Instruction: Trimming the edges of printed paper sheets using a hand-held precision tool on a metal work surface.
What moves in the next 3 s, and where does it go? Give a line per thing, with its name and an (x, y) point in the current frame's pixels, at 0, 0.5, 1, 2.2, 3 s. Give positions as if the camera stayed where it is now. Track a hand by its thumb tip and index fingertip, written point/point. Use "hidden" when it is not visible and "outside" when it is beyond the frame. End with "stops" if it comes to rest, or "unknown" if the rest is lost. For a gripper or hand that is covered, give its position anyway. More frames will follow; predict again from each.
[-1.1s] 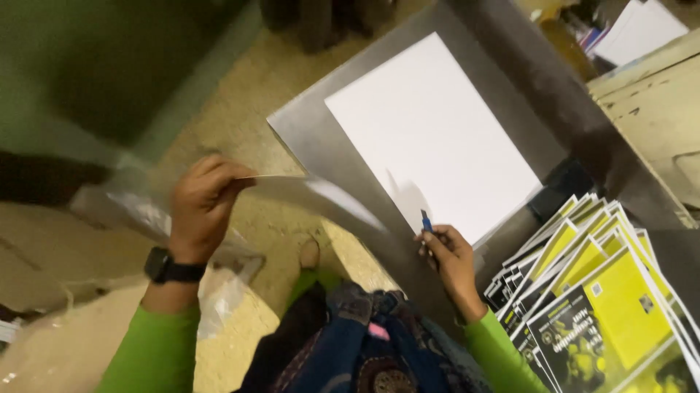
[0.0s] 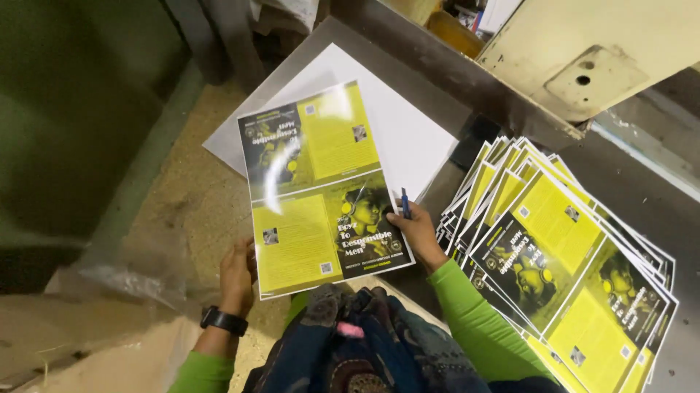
glossy yellow and black printed sheet: (320, 186) (308, 163) (149, 185) outside (242, 154)
blue craft knife: (406, 205) (419, 162) (354, 146) (269, 196) (414, 185)
left hand: (245, 239)/(258, 239) (235, 240)/(233, 225) (95, 298)/(84, 281) outside (176, 236)/(168, 218)
right hand: (387, 215)/(385, 207) (388, 170)/(398, 160) (330, 155)/(329, 155) (276, 221)/(254, 187) (384, 190)/(391, 167)

